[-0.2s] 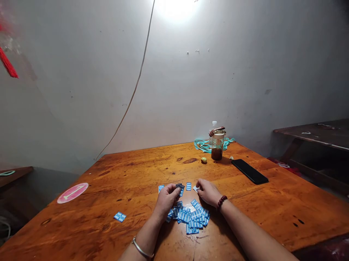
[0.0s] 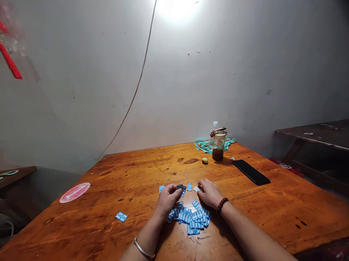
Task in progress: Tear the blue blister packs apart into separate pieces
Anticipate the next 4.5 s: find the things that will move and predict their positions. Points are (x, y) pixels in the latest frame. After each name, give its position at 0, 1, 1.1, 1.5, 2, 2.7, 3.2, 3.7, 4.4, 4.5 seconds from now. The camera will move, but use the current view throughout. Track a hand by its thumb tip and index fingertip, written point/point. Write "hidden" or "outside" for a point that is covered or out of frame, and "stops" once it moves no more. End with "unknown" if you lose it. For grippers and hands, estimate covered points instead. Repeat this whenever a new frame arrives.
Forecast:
right hand: (201, 190)/(198, 186) (188, 191)/(190, 190) (188, 191)/(190, 189) (188, 191)/(190, 190) (188, 191)/(189, 191) (195, 182)/(195, 184) (192, 186)/(191, 183) (188, 188)/(189, 190) (189, 189)/(191, 189) (190, 189)/(192, 189)

